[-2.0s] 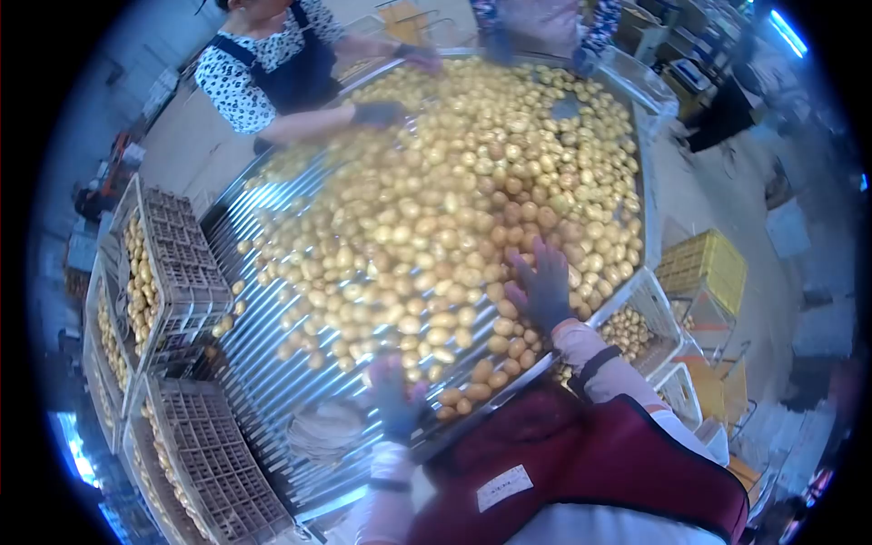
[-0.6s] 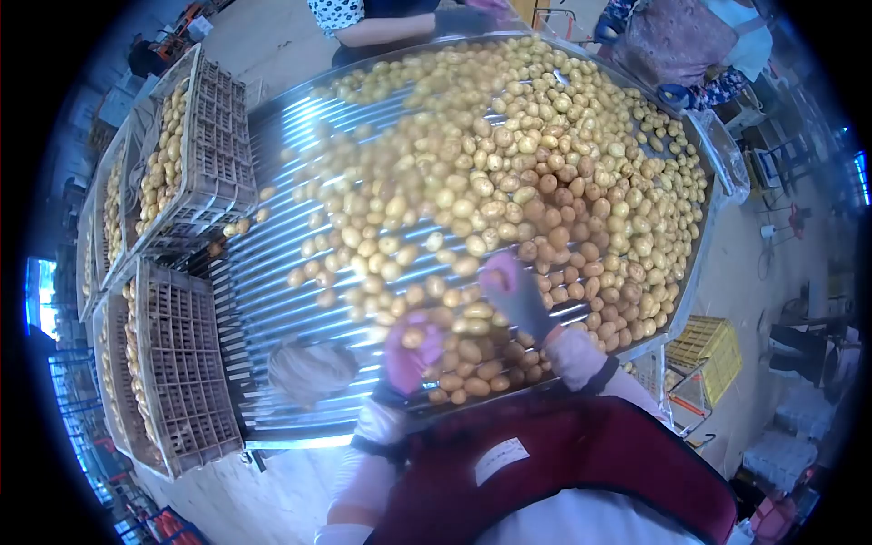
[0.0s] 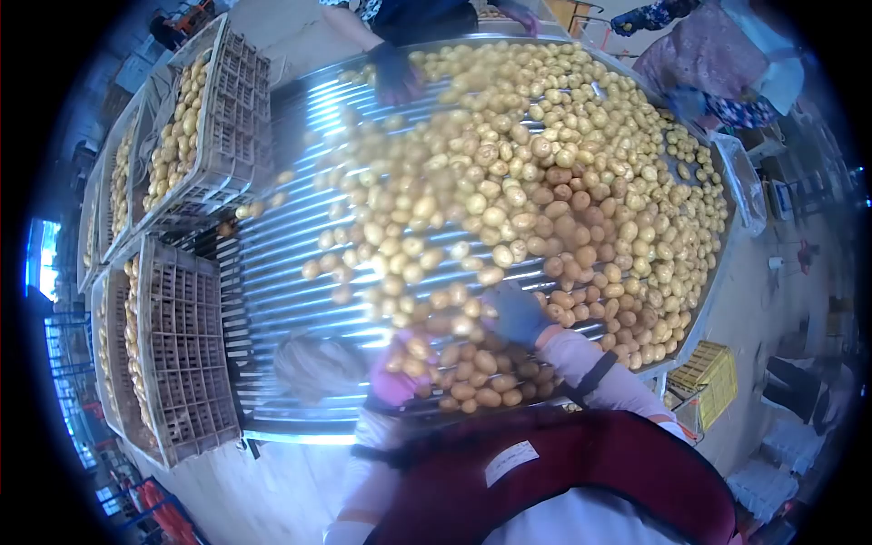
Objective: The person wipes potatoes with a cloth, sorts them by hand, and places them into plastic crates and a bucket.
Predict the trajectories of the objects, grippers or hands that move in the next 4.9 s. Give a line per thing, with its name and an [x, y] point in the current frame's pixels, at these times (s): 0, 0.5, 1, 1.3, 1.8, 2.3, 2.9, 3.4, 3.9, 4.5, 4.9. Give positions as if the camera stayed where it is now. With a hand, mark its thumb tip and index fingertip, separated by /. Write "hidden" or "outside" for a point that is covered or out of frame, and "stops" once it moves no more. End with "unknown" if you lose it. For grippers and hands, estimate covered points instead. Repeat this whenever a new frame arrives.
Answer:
handful of yellow potatoes: [410, 357] [428, 346] [427, 350] [515, 376] [627, 515] hidden hidden hidden hidden hidden hidden
handful of yellow potatoes: hidden hidden hidden hidden hidden hidden hidden hidden [538, 280] [516, 363] [524, 346]
left hand: [392, 338]/[418, 327] [423, 344]/[420, 327] [407, 356]/[409, 341] [479, 366]/[485, 346] [639, 513]/[636, 493] [496, 348]/[503, 315] [515, 335]/[504, 304] [538, 249]/[536, 227] [552, 288]/[558, 273] [533, 351]/[546, 342] [519, 326]/[540, 328]
right hand: [486, 320]/[483, 296] [442, 305]/[433, 297] [468, 363]/[465, 349] [531, 386]/[528, 352] [635, 527]/[625, 505] [624, 382]/[651, 372] [649, 237]/[668, 218] [585, 253]/[590, 237] [584, 298]/[589, 283] [640, 407]/[650, 401] [576, 319]/[585, 288]

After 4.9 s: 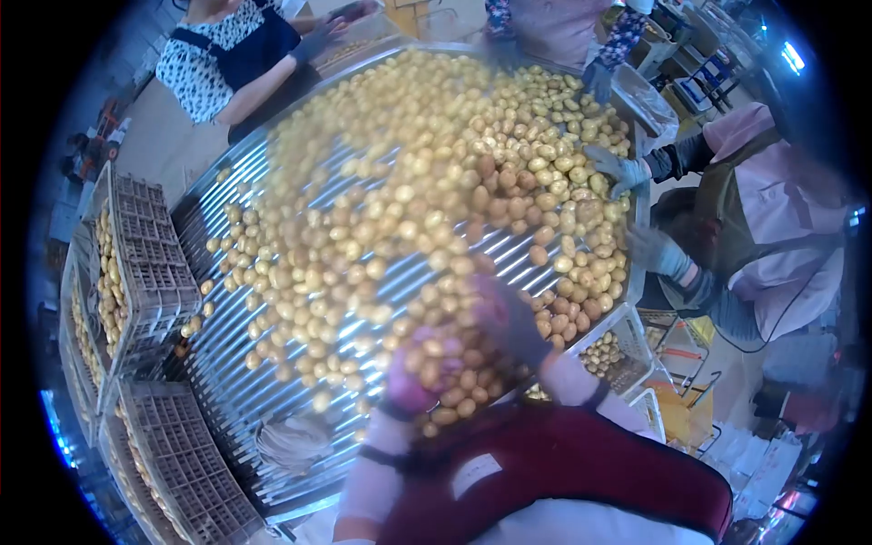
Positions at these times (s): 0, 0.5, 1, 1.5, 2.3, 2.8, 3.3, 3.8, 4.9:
handful of yellow potatoes: [431, 362] [419, 357] [411, 342] [415, 345] [447, 351] [625, 466] hidden hidden hidden
left hand: [416, 346]/[441, 338] [407, 340]/[425, 326] [388, 321]/[417, 315] [391, 325]/[421, 318] [438, 333]/[455, 317] [638, 458]/[643, 445] [454, 347]/[446, 319] [415, 375]/[397, 348] [401, 373]/[375, 342]
right hand: [471, 317]/[470, 283] [437, 300]/[432, 284] [445, 223]/[438, 207] [469, 222]/[475, 209] [513, 296]/[507, 277] [646, 457]/[636, 439] [599, 385]/[618, 371] [518, 232]/[531, 212] [606, 366]/[605, 363]

